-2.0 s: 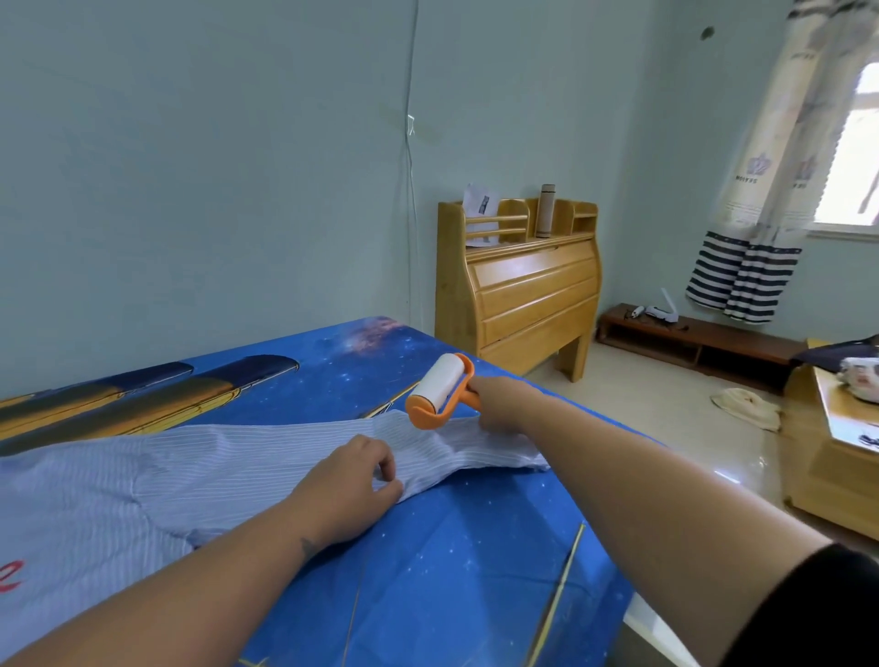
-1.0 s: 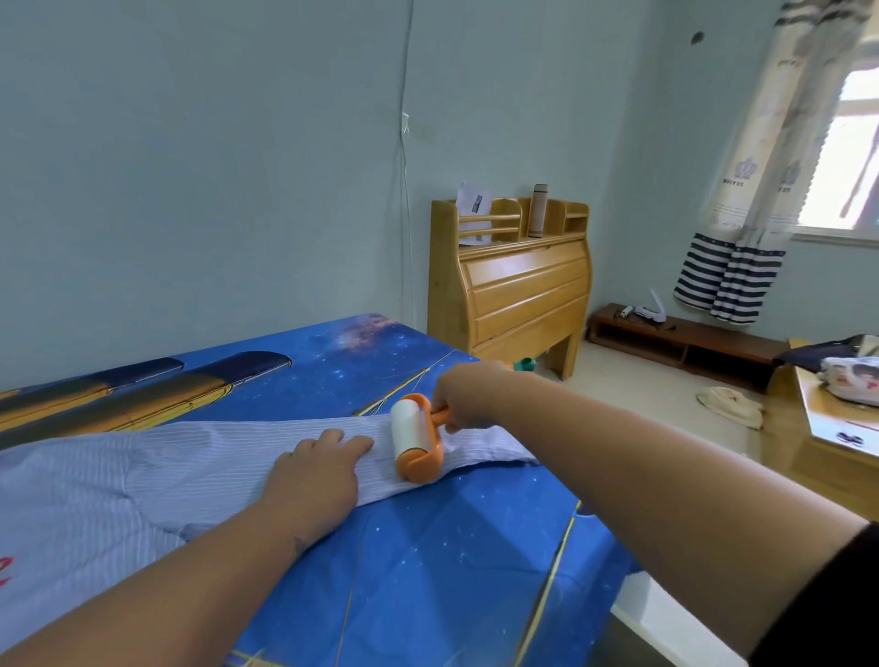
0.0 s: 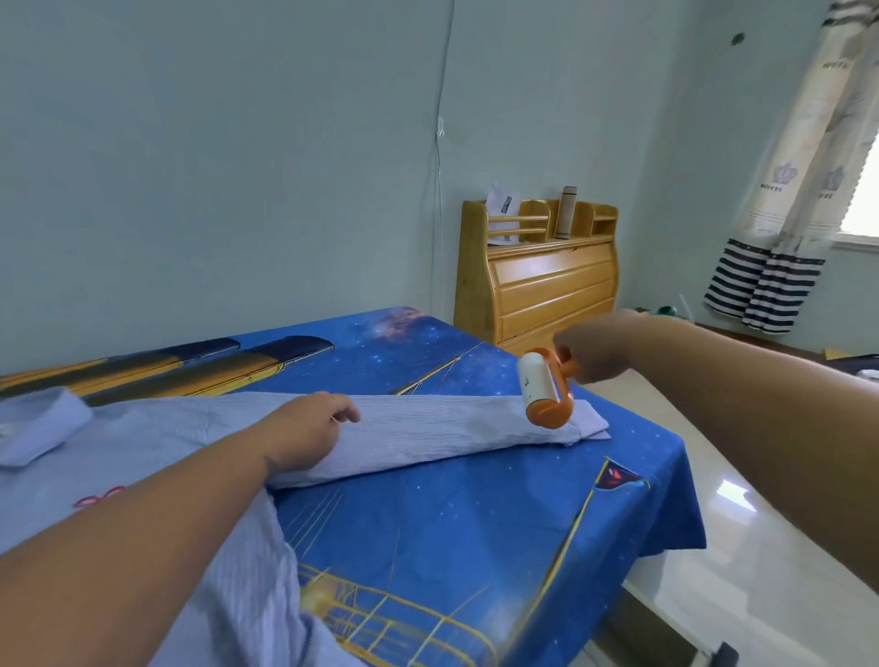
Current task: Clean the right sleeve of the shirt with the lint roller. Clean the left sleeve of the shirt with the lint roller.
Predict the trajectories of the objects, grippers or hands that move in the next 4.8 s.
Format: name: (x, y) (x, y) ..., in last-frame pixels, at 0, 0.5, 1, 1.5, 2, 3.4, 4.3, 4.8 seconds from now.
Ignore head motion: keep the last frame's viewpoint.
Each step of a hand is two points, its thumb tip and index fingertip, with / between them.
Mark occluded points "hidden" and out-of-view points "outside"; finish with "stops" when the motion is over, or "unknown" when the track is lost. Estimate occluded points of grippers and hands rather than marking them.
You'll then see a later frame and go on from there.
orange lint roller: (558, 380) (293, 444) (256, 518) (306, 500) (279, 449) (399, 556) outside outside
blue striped shirt: (179, 509) (179, 509) (179, 509) outside outside (75, 610) stops
left hand: (330, 418)/(358, 419) (143, 455)/(164, 449) (165, 481)/(169, 478) (249, 536)/(255, 517) outside (208, 547)/(216, 503) outside outside
right hand: (572, 373)/(571, 369) (313, 444)/(311, 428) (281, 514)/(269, 499) (336, 518)/(338, 519) (286, 479)/(290, 481) (427, 550)/(401, 536) (11, 545)/(14, 526) outside

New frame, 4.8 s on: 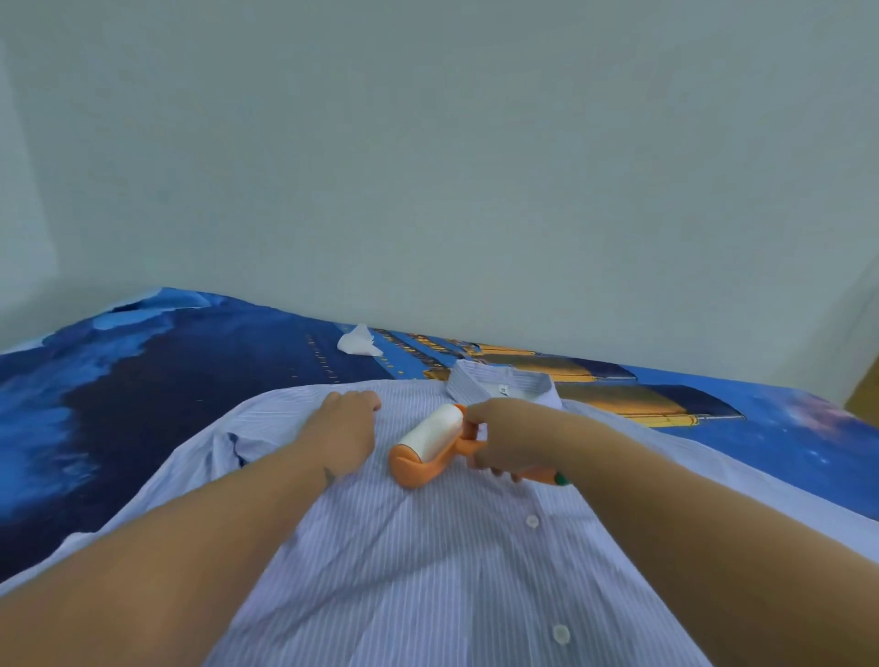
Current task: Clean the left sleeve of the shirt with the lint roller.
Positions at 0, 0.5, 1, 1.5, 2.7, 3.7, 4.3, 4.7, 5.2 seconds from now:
orange lint roller: (452, 446) (368, 402) (481, 452) (501, 420) (282, 425) (285, 359) (239, 370) (254, 394) (297, 410)
blue striped shirt: (494, 529) (494, 529) (494, 529) (519, 524) (439, 513) (446, 558) (396, 576) (399, 544) (376, 553)
left hand: (355, 418)/(377, 400) (326, 384)/(332, 383) (342, 401)/(348, 417) (283, 398)/(291, 386) (185, 410)/(187, 399) outside outside outside outside
right hand: (470, 455)/(468, 446) (384, 408)/(382, 403) (498, 463)/(497, 456) (529, 425)/(519, 424) (308, 427)/(295, 422) (287, 396)/(294, 394) (239, 374)/(248, 390) (270, 400)/(276, 409) (307, 413)/(309, 415)

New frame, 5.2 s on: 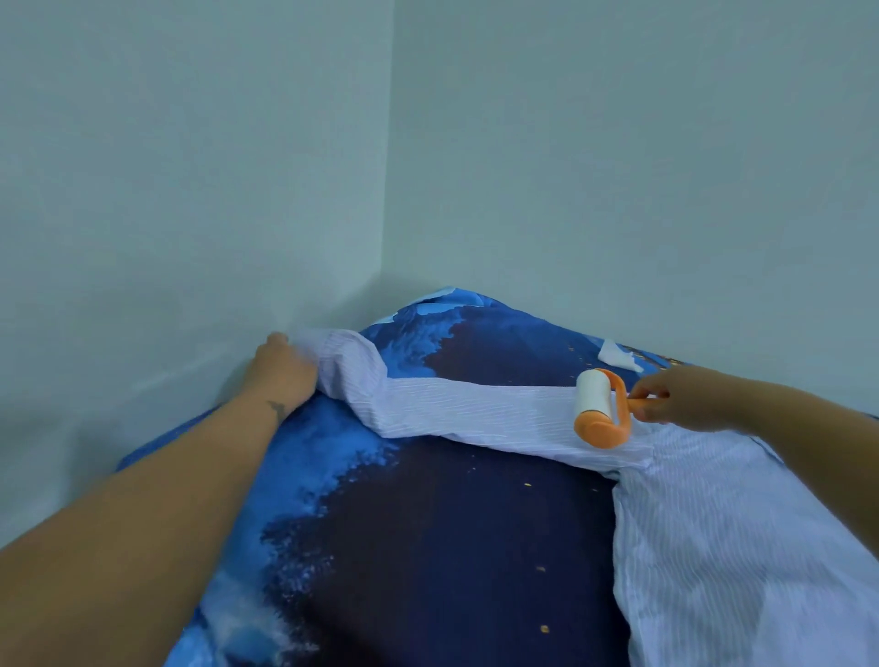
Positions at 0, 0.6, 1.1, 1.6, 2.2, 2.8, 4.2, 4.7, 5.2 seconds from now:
orange lint roller: (619, 406) (565, 403) (576, 405) (539, 412) (391, 400) (267, 402) (752, 496) (866, 499) (853, 566)
blue striped shirt: (742, 550) (731, 562) (744, 571) (744, 571) (744, 571) (744, 571) (744, 571) outside outside
left hand: (304, 356)/(288, 348) (311, 338)/(306, 307) (443, 397)/(462, 388) (448, 425)/(444, 395) (304, 393)/(320, 382) (285, 311)/(301, 318) (571, 447)/(572, 452) (634, 502)/(611, 494) outside/(681, 579)
right hand: (631, 411)/(631, 413) (575, 399)/(574, 402) (609, 398)/(587, 396) (589, 401)/(566, 419) (438, 390)/(419, 400) (316, 386)/(306, 387) (777, 504)/(784, 517) (862, 518)/outside (848, 591)/(862, 608)

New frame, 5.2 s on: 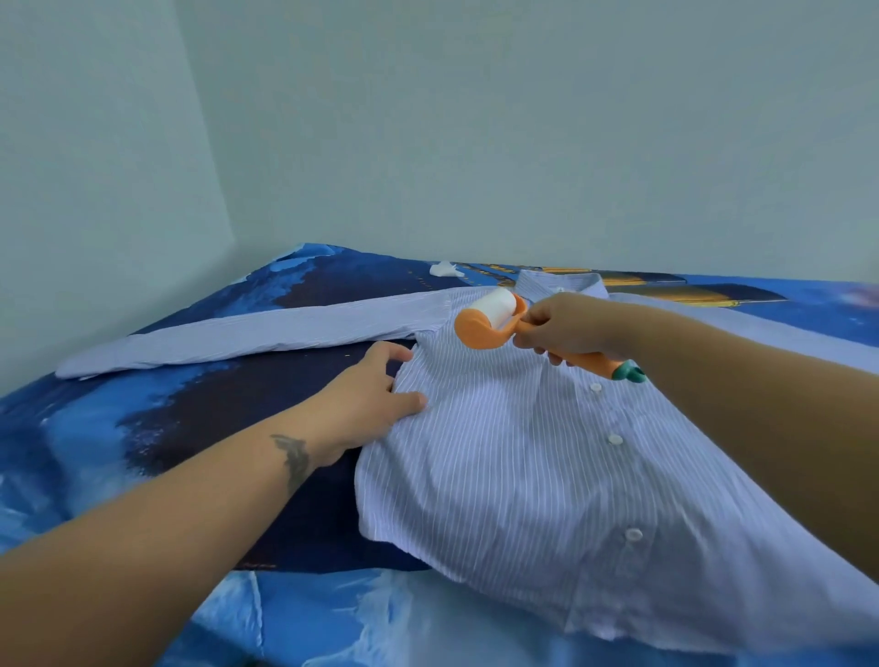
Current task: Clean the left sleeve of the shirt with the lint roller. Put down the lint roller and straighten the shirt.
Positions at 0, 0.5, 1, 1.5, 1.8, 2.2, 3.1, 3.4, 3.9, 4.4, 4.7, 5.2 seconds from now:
orange lint roller: (515, 326) (516, 364) (430, 428) (485, 435) (661, 423) (610, 383) (685, 341) (698, 306) (744, 300) (745, 306) (763, 311) (763, 311)
blue striped shirt: (577, 440) (580, 446) (579, 444) (583, 446) (572, 438) (567, 435) (567, 435) (567, 435) (567, 435) (567, 435) (567, 435) (559, 364)
left hand: (429, 397)/(415, 358) (405, 435)/(386, 393) (372, 383)/(383, 375) (411, 397)/(396, 380) (396, 393)/(384, 381) (491, 363)/(497, 359) (540, 315)/(536, 322) (584, 303)/(582, 307) (663, 295)/(664, 294) (662, 295)/(666, 296) (579, 261)/(591, 260) (479, 287)/(480, 285)
right hand: (514, 341)/(523, 348) (514, 368)/(519, 365) (446, 435)/(451, 429) (500, 449)/(499, 437) (693, 431)/(669, 418) (629, 387)/(638, 387) (702, 333)/(700, 327) (717, 302)/(718, 307) (761, 298)/(758, 299) (761, 296)/(760, 292) (677, 277)/(666, 278) (636, 307)/(620, 294)

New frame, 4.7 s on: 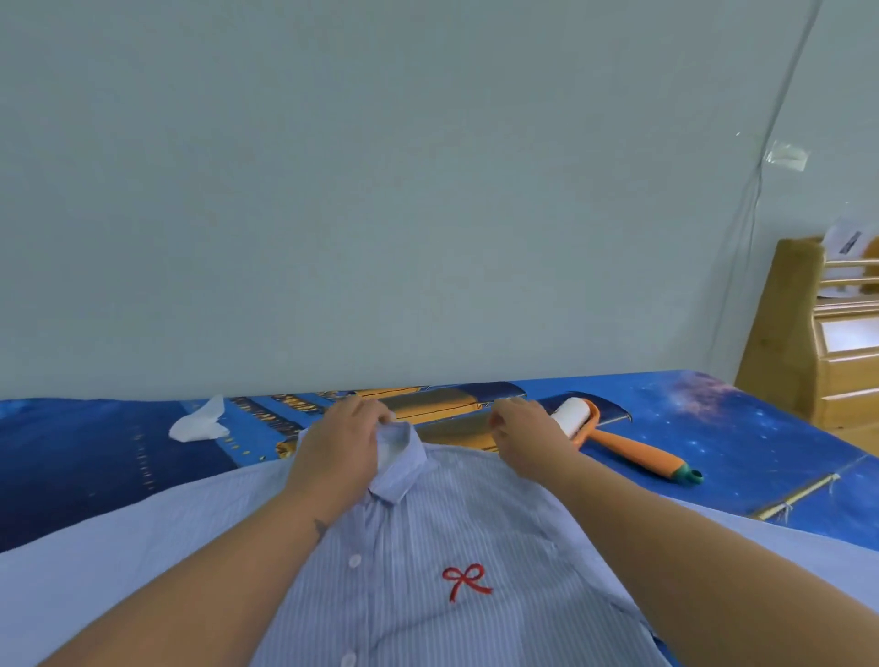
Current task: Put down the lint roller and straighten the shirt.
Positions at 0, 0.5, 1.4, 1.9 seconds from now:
blue striped shirt: (385, 571) (374, 560) (374, 548) (377, 549)
left hand: (368, 425)/(387, 418) (222, 476)/(228, 470) (236, 441)/(266, 426) (246, 443)/(263, 423)
right hand: (503, 424)/(491, 422) (461, 464)/(441, 446) (437, 433)/(432, 414) (442, 434)/(444, 415)

